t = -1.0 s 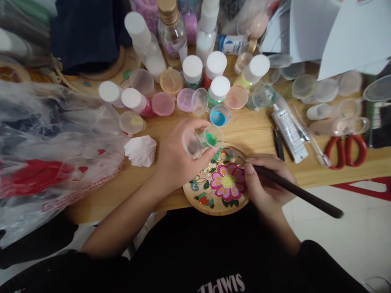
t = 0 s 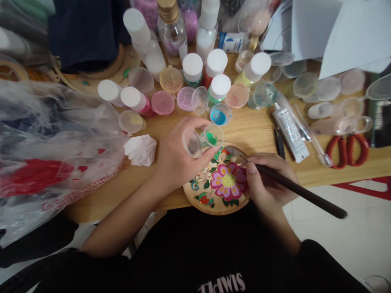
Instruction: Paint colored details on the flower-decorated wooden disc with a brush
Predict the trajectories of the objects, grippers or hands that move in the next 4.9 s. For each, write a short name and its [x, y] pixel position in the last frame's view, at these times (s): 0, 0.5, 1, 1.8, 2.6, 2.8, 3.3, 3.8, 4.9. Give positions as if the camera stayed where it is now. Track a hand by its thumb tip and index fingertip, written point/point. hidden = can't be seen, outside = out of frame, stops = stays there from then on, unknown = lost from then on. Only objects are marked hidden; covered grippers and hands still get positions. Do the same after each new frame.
palette knife with long dark handle: [287, 181] [285, 183] [284, 182] [288, 185] [275, 193] [275, 193] [280, 187] [282, 183] [327, 168]
right hand: [243, 165]/[249, 162] [242, 165]/[248, 164] [242, 165]/[247, 163] [244, 168]/[248, 166] [239, 173]/[238, 174] [239, 172]/[239, 174] [242, 169]/[246, 166] [243, 166]/[245, 162] [291, 154]/[287, 153]

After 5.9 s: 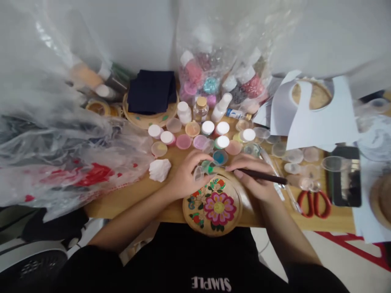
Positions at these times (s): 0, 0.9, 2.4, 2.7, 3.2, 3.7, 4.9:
palette knife with long dark handle: [249, 173] [247, 183] [264, 185] [256, 183] [266, 186] [268, 170] [252, 169]
left hand: [210, 173]/[214, 163] [211, 173]/[218, 165] [211, 177]/[218, 170] stops
right hand: [233, 171]/[227, 173] [231, 179]/[230, 181] [237, 185]/[238, 179] [230, 179]/[230, 182] [238, 180]/[240, 180] [243, 166]/[249, 171] [232, 170]/[236, 174]

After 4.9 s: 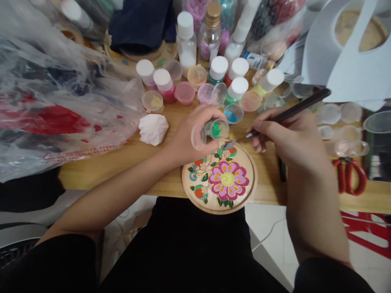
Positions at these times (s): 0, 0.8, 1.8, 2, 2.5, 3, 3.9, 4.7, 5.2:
palette knife with long dark handle: [278, 120] [280, 118] [317, 124] [300, 148] [287, 158] [288, 159] [290, 160] stops
left hand: [215, 139]/[226, 126] [217, 139]/[226, 127] [211, 134]/[220, 120] [210, 134]/[218, 122] [210, 137]/[221, 124] stops
right hand: [246, 127]/[252, 131] [250, 126]/[253, 132] [270, 125]/[280, 127] [269, 137]/[275, 145] [257, 145]/[258, 152] stops

